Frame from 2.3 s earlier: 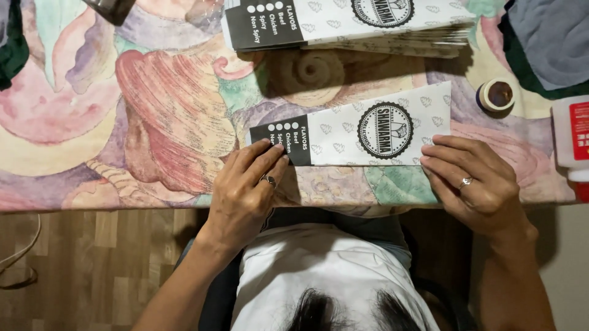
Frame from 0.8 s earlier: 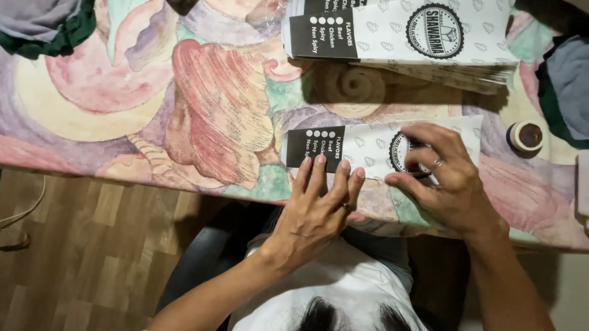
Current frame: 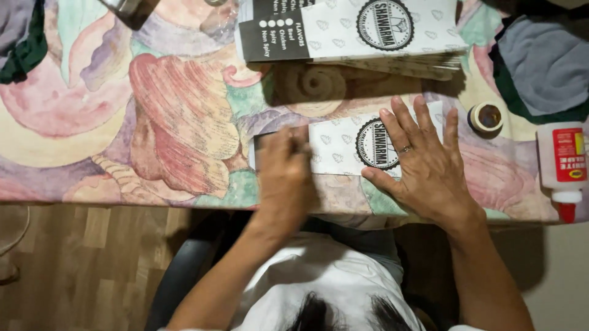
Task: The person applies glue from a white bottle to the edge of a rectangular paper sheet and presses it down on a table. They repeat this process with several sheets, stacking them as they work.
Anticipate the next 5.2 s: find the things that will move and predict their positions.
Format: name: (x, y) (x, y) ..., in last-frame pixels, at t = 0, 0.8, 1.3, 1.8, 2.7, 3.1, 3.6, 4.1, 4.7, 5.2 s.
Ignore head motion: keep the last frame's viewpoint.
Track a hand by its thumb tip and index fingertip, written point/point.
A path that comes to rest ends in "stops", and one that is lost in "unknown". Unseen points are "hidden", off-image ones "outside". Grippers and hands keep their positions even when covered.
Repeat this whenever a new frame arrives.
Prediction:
white glue bottle with red tip: (563, 165) (568, 158) outside (513, 175) (422, 172) (328, 170) (353, 212) (437, 211) (498, 203) (496, 204)
printed shawarma paper wrapper: (348, 145) (362, 145) (360, 143) (357, 143) (356, 131) (359, 128) (359, 145) (353, 148) (309, 189) (176, 114)
left hand: (303, 157)/(304, 134) (317, 178)/(323, 150) (315, 172)/(322, 157) (312, 132)/(290, 148) (313, 120)/(287, 123) (322, 117)/(278, 104) (311, 182)/(330, 161) (272, 206)/(286, 164) (290, 201)/(316, 187) (155, 96)/(158, 101)
right hand: (365, 173)/(384, 110) (540, 171)/outside outside (496, 180)/(556, 171) (413, 180)/(461, 166) (324, 181)/(359, 164) (361, 223)/(364, 165) (447, 215)/(454, 173) (519, 205)/(516, 176) (518, 208)/(514, 174)

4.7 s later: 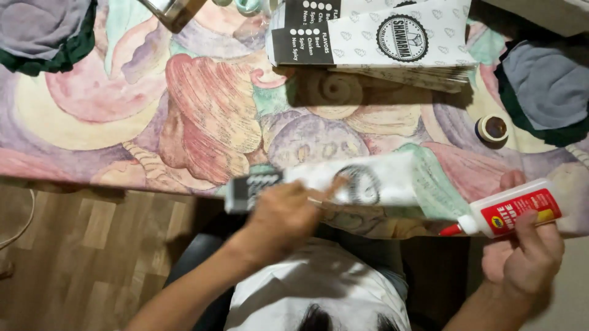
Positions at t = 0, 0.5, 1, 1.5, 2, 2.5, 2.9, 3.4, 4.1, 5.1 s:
white glue bottle with red tip: (508, 210) (506, 209) (531, 220) (509, 165) (522, 181) (522, 181) (522, 181) (522, 181) (520, 177) (507, 202)
printed shawarma paper wrapper: (329, 184) (211, 109) (211, 116) stops
printed shawarma paper wrapper: (370, 40) (370, 40) (369, 86) (373, 154) (372, 156) (370, 156) (370, 157) (370, 155) (378, 156) (373, 153)
left hand: (312, 193)/(339, 180) (196, 90)/(198, 95) (314, 131)/(332, 113) (307, 179)/(318, 167) (305, 175)/(309, 170) (307, 177)/(318, 172) (329, 173)/(319, 170) (344, 168)/(349, 158) (314, 162)/(312, 135) (334, 137)/(323, 140)
right hand: (530, 208)/(524, 185) (529, 210)/(523, 182) (560, 219)/(546, 190) (480, 180)/(496, 182) (439, 196)/(435, 187) (437, 200)/(425, 187) (401, 189)/(416, 156) (404, 192)/(415, 132) (522, 182)/(547, 152) (497, 209)/(578, 209)

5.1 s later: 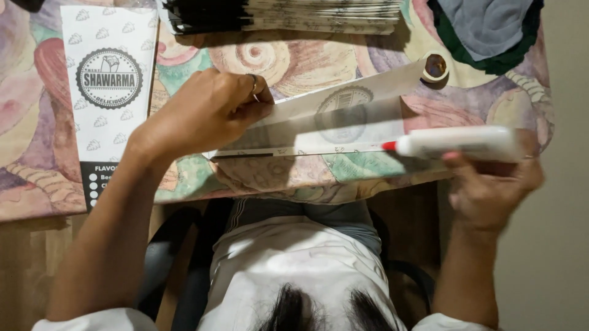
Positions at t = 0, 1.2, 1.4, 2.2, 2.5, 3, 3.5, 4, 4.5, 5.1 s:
white glue bottle with red tip: (456, 144) (277, 147) (297, 173) (479, 139) (471, 119) stops
printed shawarma paper wrapper: (313, 120) (324, 100) (316, 118) (304, 125) (279, 168) (99, 104) (106, 89) stops
printed shawarma paper wrapper: hidden hidden hidden outside outside outside (284, 104) (303, 99) (308, 106) (297, 123)
left hand: (266, 109)/(255, 115) (267, 99)/(268, 104) (273, 156)/(271, 149) (289, 184)/(274, 151) (262, 187)/(264, 181) (58, 97)/(43, 82) (256, 142)/(261, 129) (267, 146)/(272, 133) (254, 154)/(269, 134) (253, 160)/(254, 153)
right hand: (449, 152)/(521, 137) (287, 160)/(316, 129) (305, 185)/(308, 121) (482, 141)/(488, 142) (460, 80)/(479, 48) (328, 28)/(326, 15) (369, 128)/(365, 122) (380, 127)/(375, 120) (375, 130)/(377, 123) (384, 159)/(375, 150)

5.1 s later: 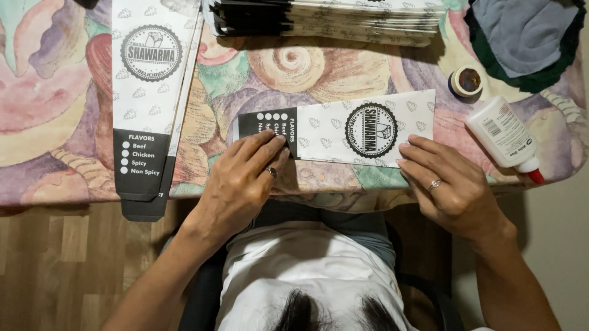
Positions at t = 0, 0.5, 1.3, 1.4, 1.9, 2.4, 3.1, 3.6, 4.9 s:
white glue bottle with red tip: (503, 136) (503, 136) (503, 136) (503, 136) (503, 136) (503, 136) (504, 135) (557, 155) (322, 147)
printed shawarma paper wrapper: (340, 131) (338, 134) (339, 136) (339, 137) (337, 134) (339, 136) (348, 136) (343, 128) (335, 106)
left hand: (279, 164)/(281, 157) (279, 158)/(285, 151) (312, 158)/(299, 157) (305, 151)/(299, 136) (358, 143)/(356, 135) (260, 149)/(248, 114) (292, 167)/(305, 137) (296, 150)/(301, 145) (283, 103)/(278, 114)
right hand: (409, 171)/(402, 162) (403, 167)/(402, 163) (350, 163)/(377, 159) (354, 165)/(370, 131) (370, 161)/(393, 94) (362, 165)/(399, 90) (507, 161)/(545, 112) (535, 162)/outside (317, 164)/(366, 132)

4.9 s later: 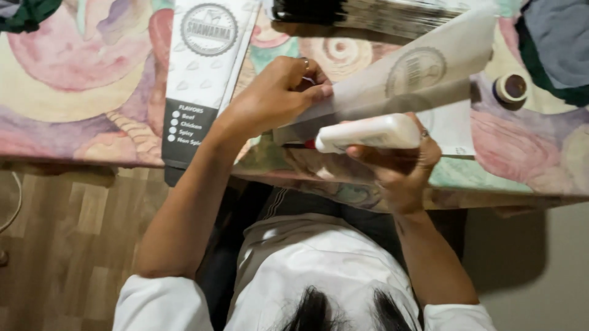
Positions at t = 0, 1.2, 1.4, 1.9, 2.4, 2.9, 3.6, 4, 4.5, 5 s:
white glue bottle with red tip: (366, 134) (541, 143) (550, 135) stops
printed shawarma paper wrapper: (382, 97) (356, 138) (334, 129) (203, 65) stops
printed shawarma paper wrapper: outside outside outside (404, 12) (378, 112) (379, 113) (381, 113) (377, 115) (384, 116) (379, 116)
left hand: (331, 89)/(324, 100) (322, 177)/(324, 172) (270, 151)/(255, 129) (198, 107)/(185, 86) (318, 147)/(326, 136) (321, 145)/(328, 138) (365, 129)/(347, 134) (341, 130)/(325, 102) (383, 133)/(398, 89) (299, 137)/(293, 89)
right hand: (353, 154)/(407, 126) (544, 141)/(560, 124) (543, 82)/(562, 52) (457, 55)/(432, 41) (442, 151)/(425, 140) (437, 150)/(433, 140) (388, 145)/(417, 142) (397, 149)/(423, 80) (404, 147)/(429, 79) (436, 143)/(458, 86)

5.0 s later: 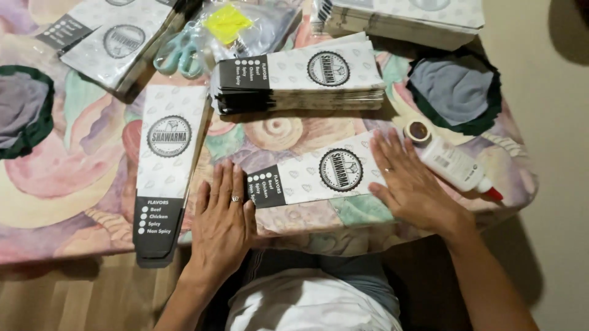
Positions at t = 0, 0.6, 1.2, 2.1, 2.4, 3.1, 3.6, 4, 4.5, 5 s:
white glue bottle with red tip: (456, 166) (481, 160) (482, 180) (446, 180) (438, 182) (288, 192) (303, 229) (451, 197) (437, 188) (418, 176)
printed shawarma paper wrapper: (311, 176) (312, 175) (309, 176) (315, 170) (311, 167) (301, 155) (305, 172) (303, 173) (273, 194) (156, 170)
printed shawarma paper wrapper: (299, 70) (299, 70) (299, 70) (299, 70) (299, 70) (299, 70) (299, 70) (299, 70) (299, 70) (296, 146)
left hand: (251, 203)/(240, 166) (279, 209)/(283, 192) (275, 202)/(281, 197) (267, 170)/(263, 173) (265, 167)/(250, 177) (266, 164)/(271, 165) (274, 218)/(279, 200) (277, 230)/(279, 197) (221, 220)/(211, 203) (162, 206)/(155, 199)
right hand: (370, 187)/(371, 140) (461, 179)/(493, 155) (470, 195)/(501, 167) (438, 186)/(477, 168) (429, 189)/(466, 181) (280, 207)/(303, 184) (308, 231)/(304, 185) (457, 192)/(451, 181) (384, 107)/(381, 92) (351, 150)/(325, 145)

